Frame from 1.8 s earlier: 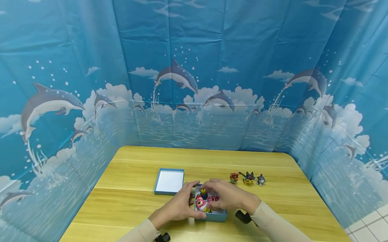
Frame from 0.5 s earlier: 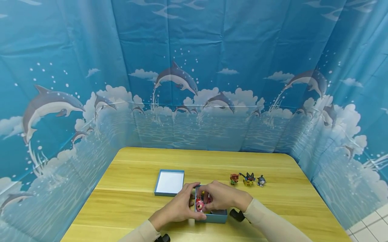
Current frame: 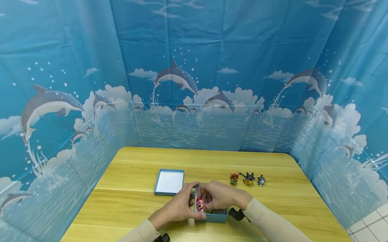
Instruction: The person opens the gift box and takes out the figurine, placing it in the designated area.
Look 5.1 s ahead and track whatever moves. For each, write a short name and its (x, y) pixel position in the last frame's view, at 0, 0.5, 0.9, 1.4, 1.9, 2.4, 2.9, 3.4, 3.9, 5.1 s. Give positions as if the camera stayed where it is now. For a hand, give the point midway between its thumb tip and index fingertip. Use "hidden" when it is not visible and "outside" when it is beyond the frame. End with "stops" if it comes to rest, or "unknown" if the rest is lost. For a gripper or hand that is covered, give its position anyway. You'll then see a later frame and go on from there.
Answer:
pink bear figurine in white outfit: (201, 204) (201, 202) (203, 198) (206, 194) (210, 191) (214, 187) (222, 183) (233, 179) (247, 179) (252, 190)
right hand: (207, 203) (207, 200) (208, 197) (210, 192) (213, 191) (218, 186) (225, 185) (235, 177) (249, 179) (254, 193)

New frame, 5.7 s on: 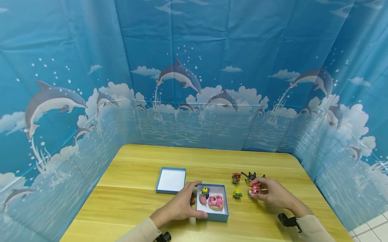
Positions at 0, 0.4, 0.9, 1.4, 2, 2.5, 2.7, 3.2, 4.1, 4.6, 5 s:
right hand: (256, 192) (256, 191) (257, 190) (258, 186) (256, 183) (247, 184) (242, 185) (231, 189) (218, 203) (219, 207) (218, 207)

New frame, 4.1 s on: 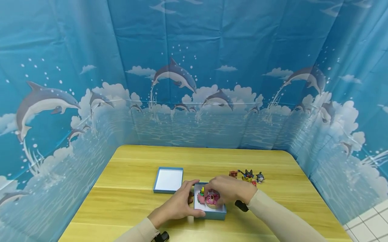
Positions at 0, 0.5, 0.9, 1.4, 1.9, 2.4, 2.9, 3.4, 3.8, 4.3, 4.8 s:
pink bear figurine lying on a donut: (213, 200) (212, 200) (212, 199) (212, 198) (213, 198) (212, 197) (213, 195) (213, 194) (215, 192) (220, 188) (227, 186)
right hand: (216, 202) (217, 206) (216, 205) (216, 202) (216, 202) (216, 202) (215, 198) (216, 195) (218, 194) (223, 190) (229, 188)

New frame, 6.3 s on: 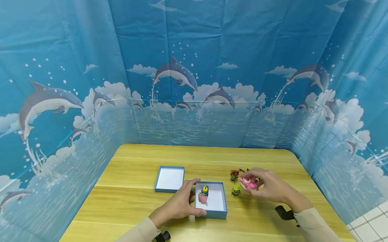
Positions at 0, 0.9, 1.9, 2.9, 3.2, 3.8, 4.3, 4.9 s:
pink bear figurine lying on a donut: (249, 184) (261, 180) (272, 179) (271, 186) (270, 187) stops
right hand: (249, 184) (261, 180) (271, 178) (271, 185) stops

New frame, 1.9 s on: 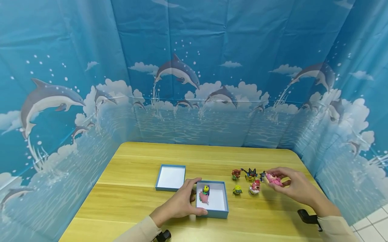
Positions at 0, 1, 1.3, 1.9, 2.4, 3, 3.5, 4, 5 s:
pink bear figurine lying on a donut: (274, 180) (274, 186) (272, 188) (271, 190) stops
right hand: (273, 178) (273, 185) (271, 187) (271, 188) (270, 187) (272, 187) (273, 188) (276, 186) (271, 178)

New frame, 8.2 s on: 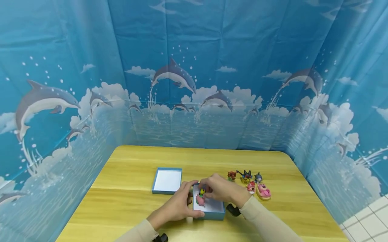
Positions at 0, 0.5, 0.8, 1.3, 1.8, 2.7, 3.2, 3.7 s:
small yellow-headed dark figurine: (202, 192) (204, 193) (203, 192) (206, 190) (207, 190) (209, 191) (210, 191) (213, 190)
right hand: (206, 192) (208, 192) (208, 192) (210, 190) (214, 190) (215, 189) (218, 190) (219, 189)

